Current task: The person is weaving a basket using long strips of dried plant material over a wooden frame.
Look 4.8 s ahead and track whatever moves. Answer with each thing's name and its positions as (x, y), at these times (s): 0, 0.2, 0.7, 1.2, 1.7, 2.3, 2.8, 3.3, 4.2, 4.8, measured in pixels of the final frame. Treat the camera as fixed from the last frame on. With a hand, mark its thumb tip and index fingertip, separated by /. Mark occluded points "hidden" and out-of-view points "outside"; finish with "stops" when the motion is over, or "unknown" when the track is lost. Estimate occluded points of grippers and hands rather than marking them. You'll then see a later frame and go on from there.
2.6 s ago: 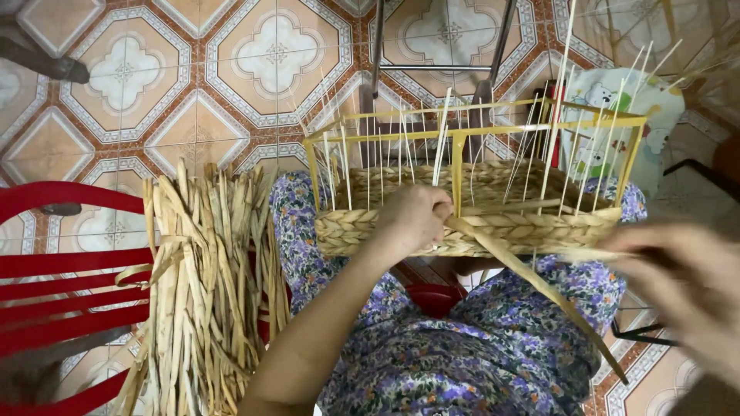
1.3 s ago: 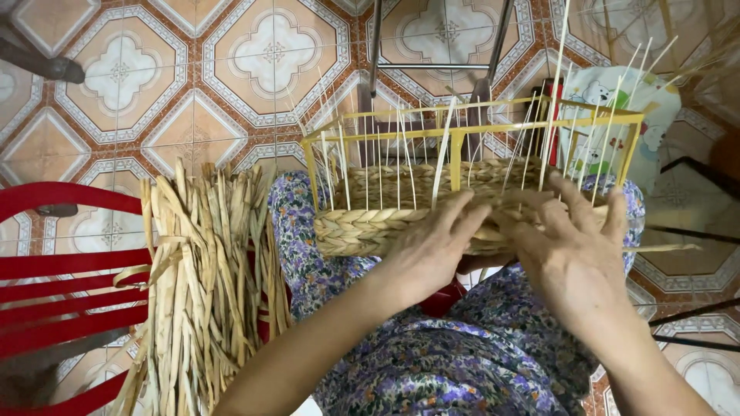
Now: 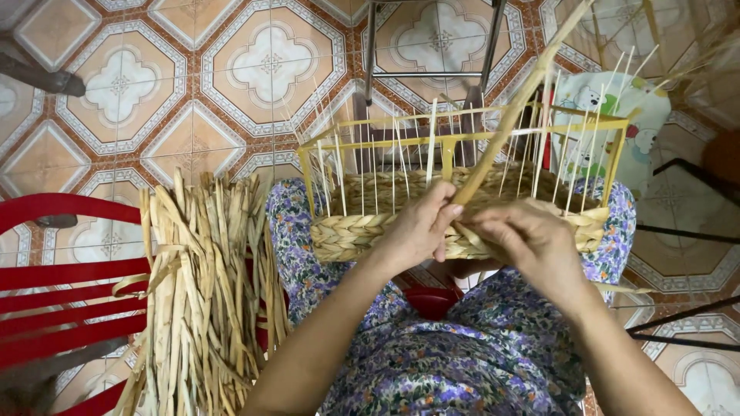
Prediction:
dried plant strip: (515, 110) (586, 122) (529, 210) (550, 240) (570, 222) (533, 239) (512, 236) (513, 236) (599, 168) (554, 220)
dried plant strip: (486, 243) (501, 252) (539, 274) (549, 281) (604, 283) (606, 225) (670, 211) (682, 215) (681, 238) (539, 254)
left hand: (460, 209)/(456, 210) (462, 227)/(464, 224) (470, 217)/(479, 212) (465, 220)/(478, 215) (470, 209)/(471, 206) (474, 221)/(471, 219) (490, 217)/(495, 218) (485, 220)/(475, 204) (490, 219)/(486, 212) (511, 218)/(523, 210)
right hand: (486, 229)/(480, 221) (499, 233)/(507, 190) (552, 203)/(553, 185) (622, 266)/(604, 253) (501, 252)/(495, 212) (503, 226)/(496, 199) (512, 223)/(534, 200) (527, 224)/(524, 211) (530, 222)/(528, 213) (551, 217)/(560, 196)

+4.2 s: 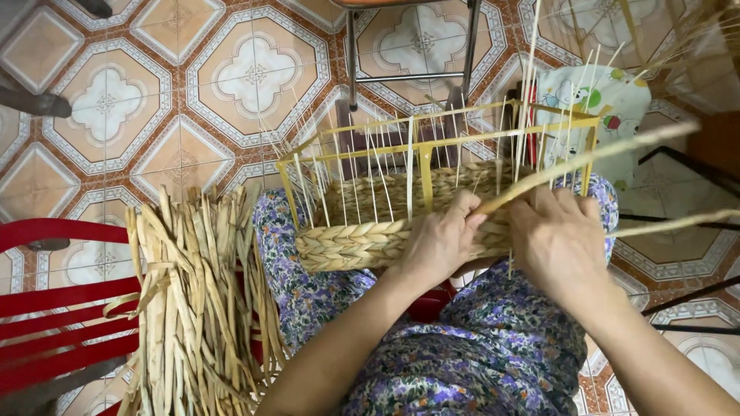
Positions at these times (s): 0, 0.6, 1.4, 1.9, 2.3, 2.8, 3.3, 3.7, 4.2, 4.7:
dried plant strip: (578, 162) (537, 215) (580, 214) (649, 230) (665, 159) (579, 280) (529, 233) (594, 201) (561, 208) (595, 212)
dried plant strip: (659, 226) (525, 248) (642, 299) (544, 159) (560, 136) (679, 168) (633, 188) (671, 217) (565, 236) (564, 232)
left hand: (476, 216)/(472, 210) (496, 215)/(507, 206) (484, 213)/(491, 194) (500, 213)/(491, 211) (498, 207)/(496, 204) (504, 199)/(512, 198) (517, 236)/(524, 196) (519, 215)/(514, 211) (522, 205)/(527, 203) (517, 220)/(513, 166)
right hand: (513, 218)/(511, 208) (534, 211)/(541, 191) (512, 245)/(513, 228) (532, 219)/(528, 213) (535, 208)/(530, 205) (561, 228)/(568, 213) (549, 279)/(527, 261) (544, 215)/(529, 184) (573, 214)/(585, 194) (580, 250)/(588, 232)

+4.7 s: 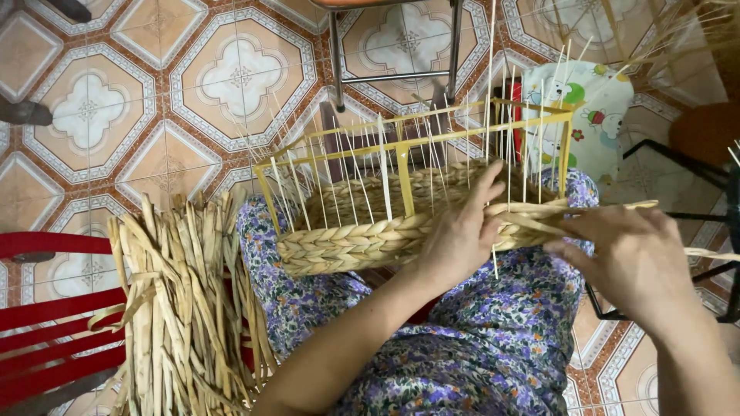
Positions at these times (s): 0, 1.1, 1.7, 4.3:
partly woven basket with yellow frame: (416, 190) (407, 197) (405, 201) (414, 198)
dried plant strip: (578, 209) (557, 235) (563, 229) hidden
dried plant strip: (549, 229) (694, 215) (643, 212) hidden
left hand: (503, 219)/(497, 166) (515, 203)/(521, 204) (534, 232)/(526, 184) (205, 233)/(213, 227)
right hand: (566, 247)/(573, 228) (567, 210)/(582, 194) (576, 249)/(574, 236) (539, 218)/(535, 208)

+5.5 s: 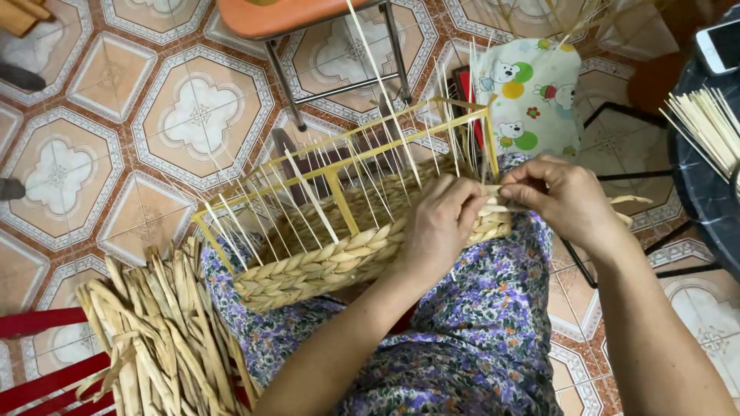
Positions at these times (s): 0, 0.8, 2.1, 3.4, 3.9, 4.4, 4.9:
pale dried plant strip: (499, 191) (500, 203) (519, 219) hidden hidden hidden hidden
long yellowish dried plant strip: hidden hidden hidden hidden (139, 308) (145, 282) (422, 253)
left hand: (485, 204)/(473, 201) (482, 195)/(471, 190) (490, 193)/(481, 197) (186, 306)/(183, 301) (147, 335)/(151, 329) (161, 319)/(160, 296) (448, 320)/(454, 302)
right hand: (509, 193)/(508, 183) (510, 219)/(522, 203) (519, 180)/(505, 169) unknown

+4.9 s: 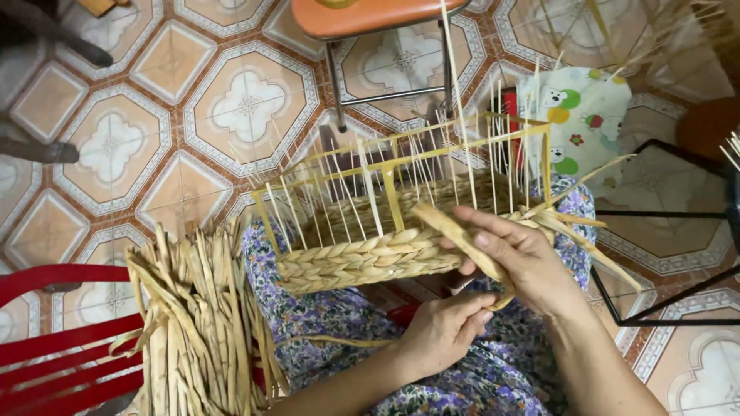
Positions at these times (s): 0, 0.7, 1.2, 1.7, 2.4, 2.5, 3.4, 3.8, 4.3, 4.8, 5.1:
partly woven basket with yellow frame: (407, 208) (399, 208) (395, 207) (396, 205) (395, 206) (395, 205) (377, 102) (423, 222) (421, 253) (408, 266) (425, 253)
long yellowish dried plant strip: (468, 245) (656, 218) (561, 207) (556, 199) (557, 193) (556, 195) (376, 56) (496, 382) (452, 355) (444, 394) (427, 399)
left hand: (488, 312)/(495, 296) (540, 207)/(536, 203) (525, 201)/(525, 210) (532, 196)/(533, 204) (533, 199)/(534, 206) (542, 199)/(535, 207) (217, 131)/(219, 172) (317, 321)/(308, 327) (293, 308)/(287, 297) (308, 318)/(295, 306) (309, 304)/(315, 301)
right hand: (479, 237)/(461, 210) (670, 227)/(657, 209) (559, 200)/(551, 194) (568, 200)/(560, 193) (573, 192)/(567, 182) (562, 186)/(556, 177) (586, 144)/(554, 105) (665, 223)/(600, 188) (533, 302)/(547, 252) (596, 299)/(579, 292) (387, 299)/(360, 277)

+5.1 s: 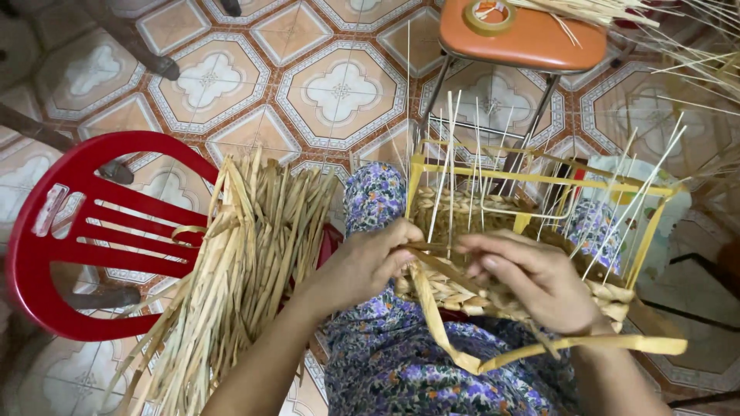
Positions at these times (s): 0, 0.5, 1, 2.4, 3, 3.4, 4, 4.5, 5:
long yellowish dried plant strip: (497, 361) (458, 370) (461, 359) (588, 285) (644, 308) (580, 286) (642, 324) (498, 324) (513, 322)
left hand: (410, 247)/(413, 247) (423, 242)/(423, 245) (428, 231)/(437, 236) (453, 256)/(455, 258) (427, 235)/(432, 220) (447, 236)/(436, 214) (460, 259)/(457, 257) (458, 245)/(459, 244) (472, 243)/(477, 242)
right hand: (488, 265)/(466, 240) (429, 294)/(431, 280) (441, 311)/(440, 269) (520, 298)/(504, 263) (505, 293)/(515, 270) (444, 298)/(461, 262) (487, 255)/(482, 229) (477, 271)/(480, 264) (517, 274)/(518, 262)

